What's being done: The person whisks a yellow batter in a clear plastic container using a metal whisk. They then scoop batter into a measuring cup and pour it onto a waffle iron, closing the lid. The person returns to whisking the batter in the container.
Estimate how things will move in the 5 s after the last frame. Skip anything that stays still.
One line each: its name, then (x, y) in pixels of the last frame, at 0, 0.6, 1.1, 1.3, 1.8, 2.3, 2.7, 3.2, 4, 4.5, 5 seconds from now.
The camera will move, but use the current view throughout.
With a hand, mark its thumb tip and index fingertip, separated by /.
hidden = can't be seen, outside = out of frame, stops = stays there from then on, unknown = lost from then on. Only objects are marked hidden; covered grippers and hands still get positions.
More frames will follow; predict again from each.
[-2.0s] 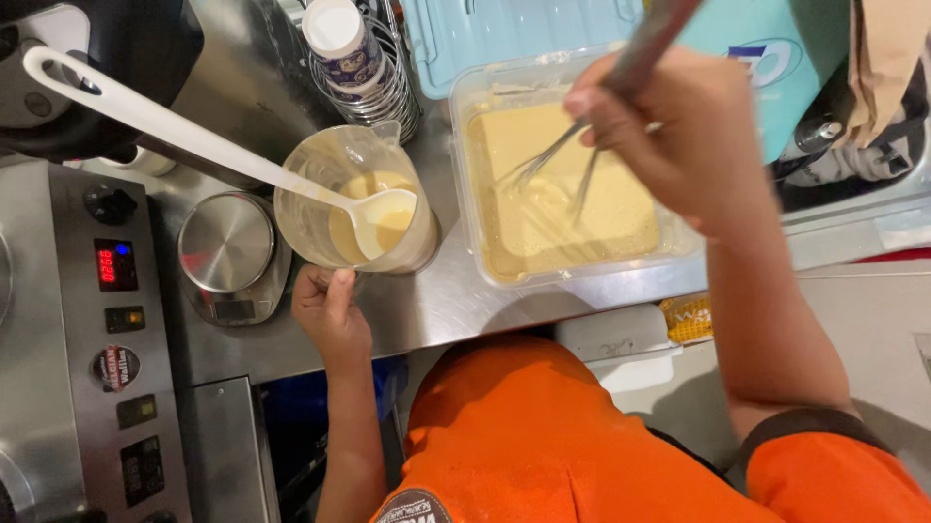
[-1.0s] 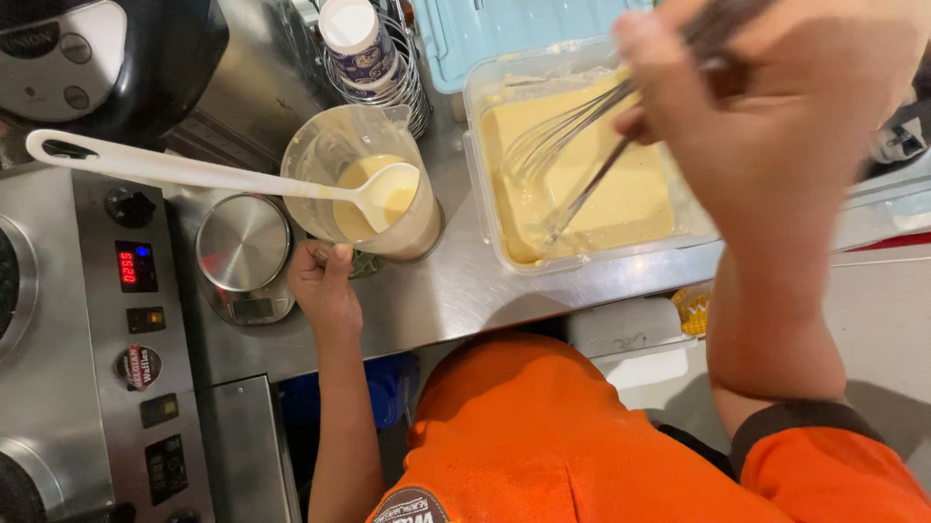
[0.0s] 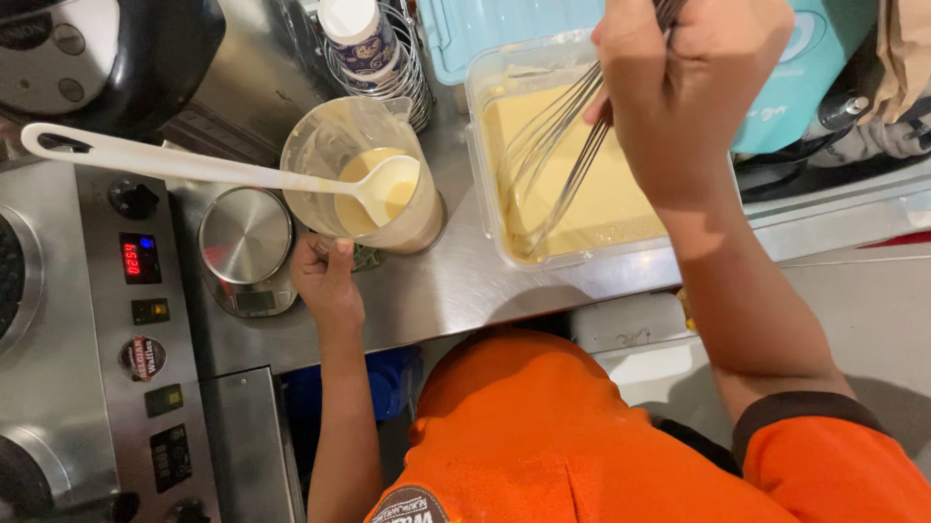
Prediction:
metal whisk: (604, 94) (603, 45) (622, 47) (628, 39) (608, 53) (593, 85) (596, 56) (528, 44) (671, 131) (666, 99) (636, 97)
right hand: outside/(613, 45) outside outside/(647, 10) outside/(642, 6) outside/(628, 16) outside/(599, 64) outside/(593, 21) outside/(549, 2) outside/(739, 99) outside/(767, 13) outside/(758, 1)

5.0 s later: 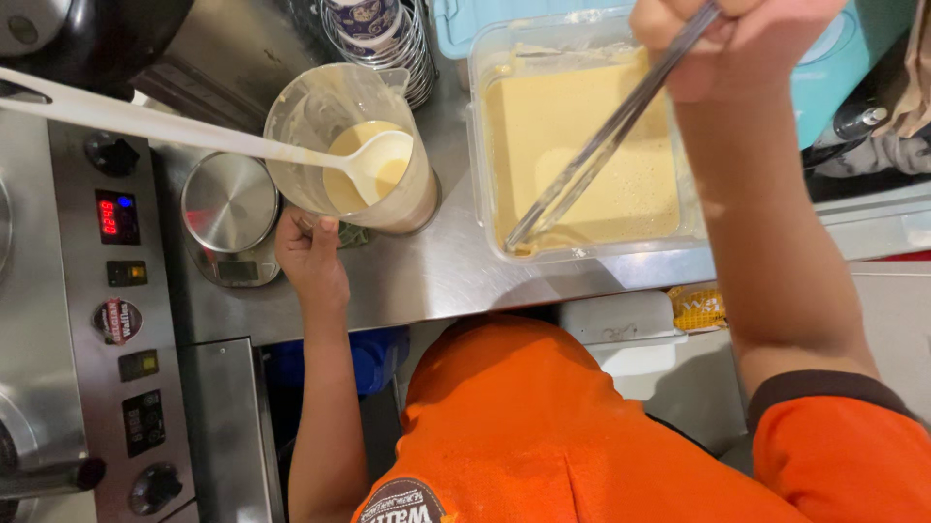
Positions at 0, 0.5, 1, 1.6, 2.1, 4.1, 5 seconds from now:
metal whisk: (647, 90) (714, 87) (699, 183) (723, 208) (780, 177) (696, 52) (756, 94)
left hand: (326, 218)/(322, 224) (326, 217)/(322, 230) (323, 216)/(320, 225) (324, 215)/(321, 221) (327, 214)/(323, 220) (325, 214)/(322, 212) (512, 222)/(502, 193)
right hand: outside outside/(814, 43) outside/(826, 146) (912, 182)/(824, 218) (849, 161)/(799, 180) outside (753, 21)/(751, 41)

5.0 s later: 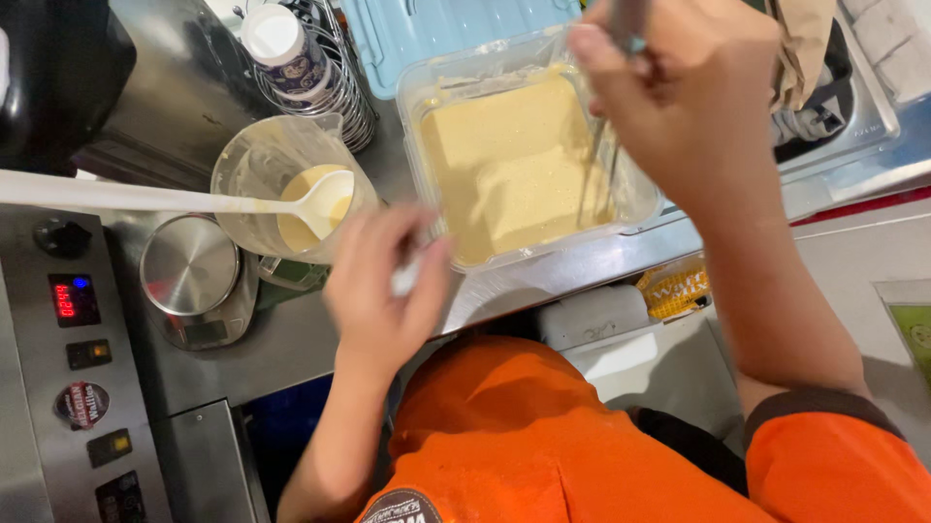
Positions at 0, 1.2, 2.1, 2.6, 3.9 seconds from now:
metal whisk: (614, 94) (376, 115) (395, 131) (514, 181) (542, 51)
left hand: (440, 242)/(423, 218) (379, 80)/(411, 98) (445, 82)/(461, 83) (563, 116)/(567, 101) (615, 59)/(600, 34)
right hand: (591, 36)/(599, 51) (630, 213)/(644, 190) (631, 212)/(640, 194) (626, 216)/(641, 193) (620, 215)/(637, 194)

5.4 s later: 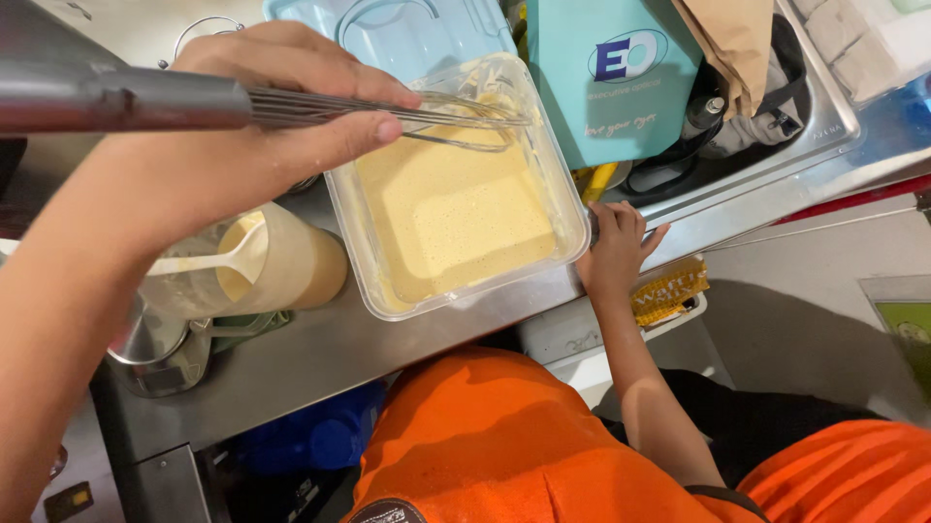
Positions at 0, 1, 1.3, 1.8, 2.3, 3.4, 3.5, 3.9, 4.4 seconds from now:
metal whisk: (298, 108) (301, 159) (260, 127) (303, 144) (384, 63) (261, 98) (244, 100) (202, 126) hidden
left hand: (389, 130)/(404, 98) (383, 169)/(391, 129) (344, 131)/(326, 132) (387, 146)/(362, 115) (420, 72)/(416, 67) (292, 81)/(304, 97) (279, 84)/(291, 102) (195, 111)/(204, 119) unknown

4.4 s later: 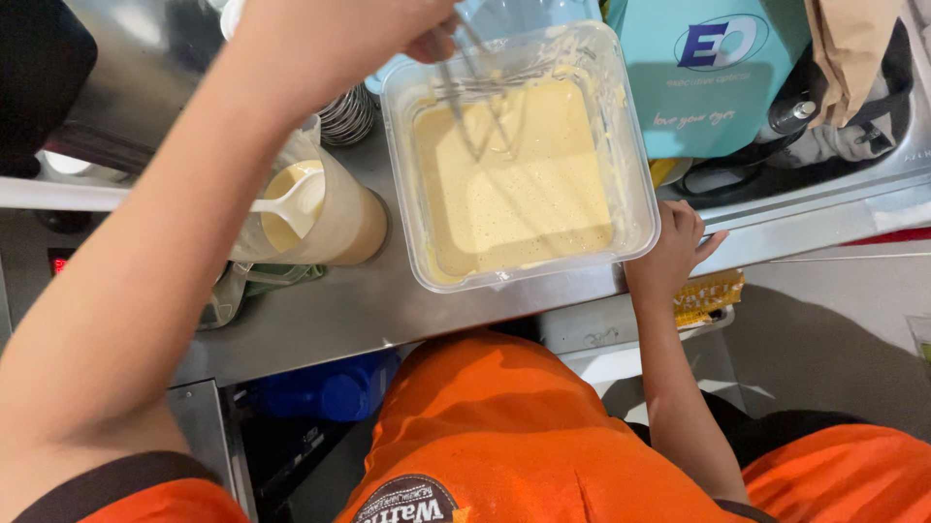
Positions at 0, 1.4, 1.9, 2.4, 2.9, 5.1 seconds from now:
metal whisk: hidden (547, 67) (543, 60) (491, 49) (457, 101) hidden

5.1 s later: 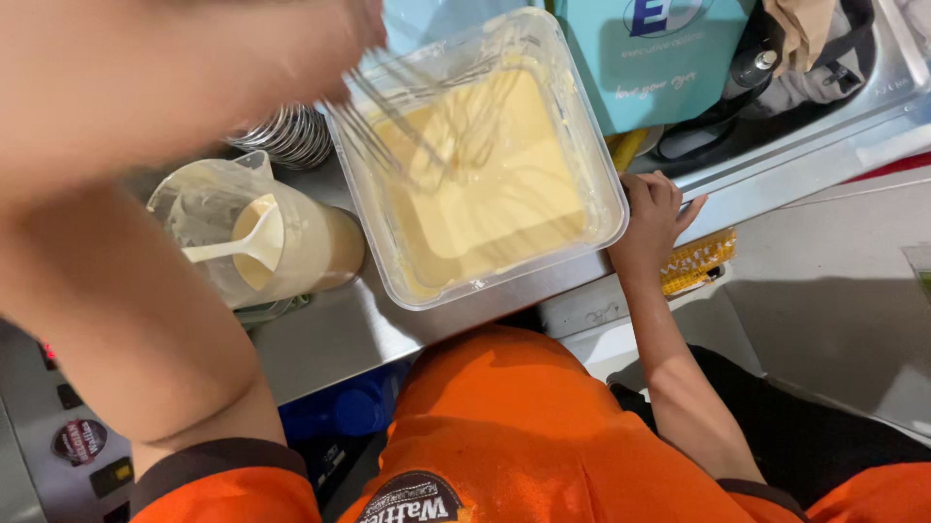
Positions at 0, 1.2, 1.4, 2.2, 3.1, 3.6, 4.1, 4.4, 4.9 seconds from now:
metal whisk: hidden (307, 113) (332, 143) (374, 113) (339, 96) (445, 84) (354, 127) (350, 123) (339, 22)

